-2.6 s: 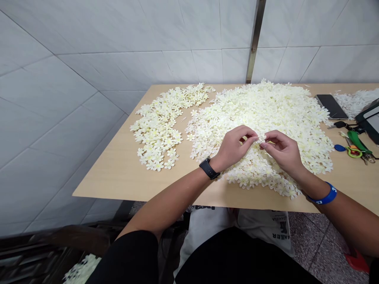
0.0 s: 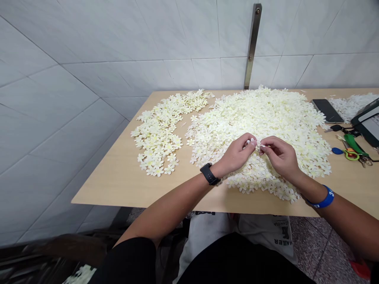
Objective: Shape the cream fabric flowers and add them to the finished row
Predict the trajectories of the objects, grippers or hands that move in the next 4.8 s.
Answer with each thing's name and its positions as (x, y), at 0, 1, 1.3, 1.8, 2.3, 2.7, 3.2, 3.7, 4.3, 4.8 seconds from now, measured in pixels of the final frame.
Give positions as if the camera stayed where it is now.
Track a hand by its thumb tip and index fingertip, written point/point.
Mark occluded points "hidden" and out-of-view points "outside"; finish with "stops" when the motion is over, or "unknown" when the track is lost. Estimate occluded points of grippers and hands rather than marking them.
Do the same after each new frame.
cream fabric flower: (258, 146) (251, 141) (251, 141) (257, 142) (258, 145) (259, 143) (262, 146) (259, 144) (259, 142) (253, 143)
left hand: (259, 142)/(256, 147) (258, 139)/(256, 144) (262, 145)/(258, 142) (259, 143)/(261, 138) (254, 146)/(260, 141) (260, 145)/(260, 138) (262, 143)/(259, 152) (258, 143)/(257, 149) (258, 144)/(254, 154) (247, 143)/(255, 142)
right hand: (260, 146)/(259, 149) (265, 140)/(271, 133) (266, 141)/(267, 147) (270, 139)/(269, 137) (272, 137)/(271, 140) (260, 145)/(262, 144) (264, 144)/(265, 151) (274, 135)/(273, 137) (261, 144)/(260, 142) (272, 134)/(281, 151)

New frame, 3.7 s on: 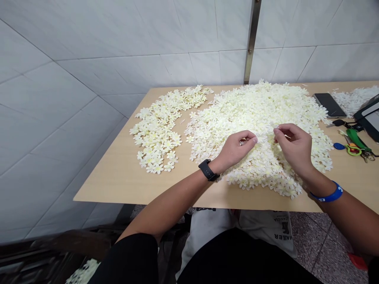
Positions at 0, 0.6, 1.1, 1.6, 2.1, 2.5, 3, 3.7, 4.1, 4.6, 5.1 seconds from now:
cream fabric flower: (259, 140) (260, 138) (253, 139) (258, 141) (258, 141) (260, 142) (262, 145) (263, 147) (263, 140) (263, 142) (260, 142)
left hand: (258, 139)/(257, 145) (258, 140)/(254, 150) (247, 139)/(255, 138) (260, 141)/(263, 131) (263, 145)/(262, 139) (263, 141)/(258, 146) (266, 147)/(247, 157) (268, 149)/(251, 160) (263, 143)/(264, 138) (261, 142)/(265, 141) (258, 139)/(258, 143)
right hand: (274, 130)/(273, 132) (261, 140)/(260, 138) (272, 130)/(281, 147) (258, 145)/(260, 146) (262, 143)/(260, 142) (260, 146)/(259, 146) (260, 149)/(266, 158) (262, 148)/(270, 158) (264, 142)/(268, 152) (261, 142)/(264, 140) (260, 145)/(260, 145)

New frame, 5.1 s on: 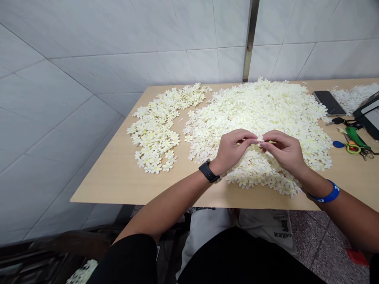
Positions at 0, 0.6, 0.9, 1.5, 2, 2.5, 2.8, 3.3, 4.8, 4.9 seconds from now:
cream fabric flower: (260, 141) (261, 140) (261, 142) (261, 140) (260, 143) (261, 139) (259, 139) (252, 139) (260, 140) (260, 139)
left hand: (258, 138)/(258, 142) (259, 140)/(260, 141) (259, 139)/(259, 142) (257, 137)/(258, 141) (258, 139)/(259, 143) (256, 137)/(256, 140) (258, 138)/(257, 136) (254, 137)/(257, 135) (260, 137)/(252, 146) (259, 135)/(251, 145)
right hand: (259, 144)/(260, 144) (258, 146)/(262, 144) (258, 146)/(262, 145) (260, 143)/(264, 139) (259, 146)/(261, 145) (266, 138)/(268, 139) (268, 136)/(267, 139) (269, 136)/(269, 138) (260, 144)/(262, 144) (262, 141)/(263, 142)

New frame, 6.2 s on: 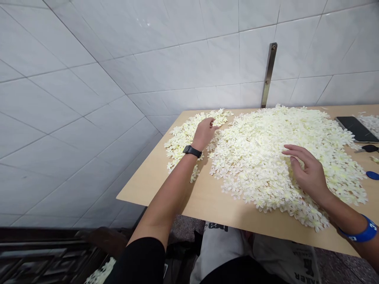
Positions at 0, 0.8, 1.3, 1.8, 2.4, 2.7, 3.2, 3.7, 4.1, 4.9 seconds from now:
cream fabric flower: hidden (265, 144) (282, 156) (293, 172) (283, 170) (284, 175) (283, 169) (281, 166) (280, 164) (284, 168)
left hand: (217, 126)/(215, 122) (267, 141)/(262, 146) (278, 158)/(289, 153) (293, 175)/(299, 164) (280, 172)/(301, 158) (283, 176)/(308, 164) (276, 168)/(300, 161) (285, 176)/(290, 160) (283, 170)/(286, 159) (285, 178)/(299, 160)
right hand: (291, 157)/(282, 155) (293, 157)/(285, 156) (288, 161)/(283, 161) (294, 170)/(287, 181) (285, 167)/(276, 173) (283, 176)/(273, 171) (284, 170)/(273, 169) (282, 163)/(276, 176) (284, 168)/(273, 174) (280, 166)/(274, 183)

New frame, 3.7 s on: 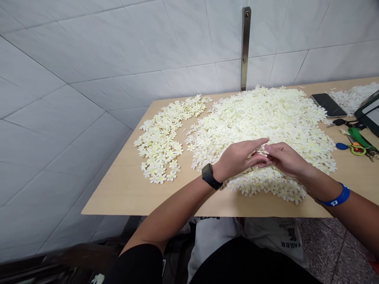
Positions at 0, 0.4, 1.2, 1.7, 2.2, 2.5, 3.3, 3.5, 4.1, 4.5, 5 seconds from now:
cream fabric flower: (263, 150) (261, 148) (265, 153) (268, 156) (266, 158) (264, 157) (266, 153) (268, 153) (268, 151) (269, 156) (267, 150)
left hand: (267, 160)/(271, 143) (264, 154)/(267, 143) (267, 162)/(279, 142) (264, 157)/(276, 152) (267, 162)/(285, 153) (269, 164)/(280, 152) (268, 155)/(270, 153) (271, 164)/(279, 145) (266, 155)/(268, 153) (275, 163)/(281, 151) (267, 150)/(269, 149)
right hand: (263, 147)/(259, 161) (265, 152)/(256, 159) (261, 150)/(257, 168) (265, 157)/(258, 176) (269, 158)/(259, 171) (268, 154)/(267, 176) (266, 159)/(259, 170) (272, 150)/(265, 172) (268, 151)/(260, 169) (270, 147)/(269, 173) (267, 151)/(261, 167)

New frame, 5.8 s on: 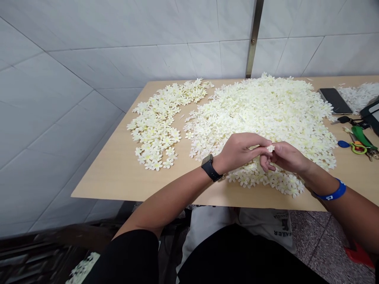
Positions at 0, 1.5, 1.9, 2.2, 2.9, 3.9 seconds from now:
cream fabric flower: (271, 148) (266, 148) (270, 134) (266, 142) (265, 143) (269, 139)
left hand: (270, 151)/(270, 147) (269, 146)/(273, 144) (270, 143)/(273, 131) (271, 142)/(254, 152) (272, 138)/(256, 152) (272, 139)/(254, 149)
right hand: (274, 146)/(267, 166) (267, 141)/(271, 165) (268, 137)/(270, 147) (266, 143)/(271, 155) (269, 141)/(279, 155) (269, 137)/(276, 152)

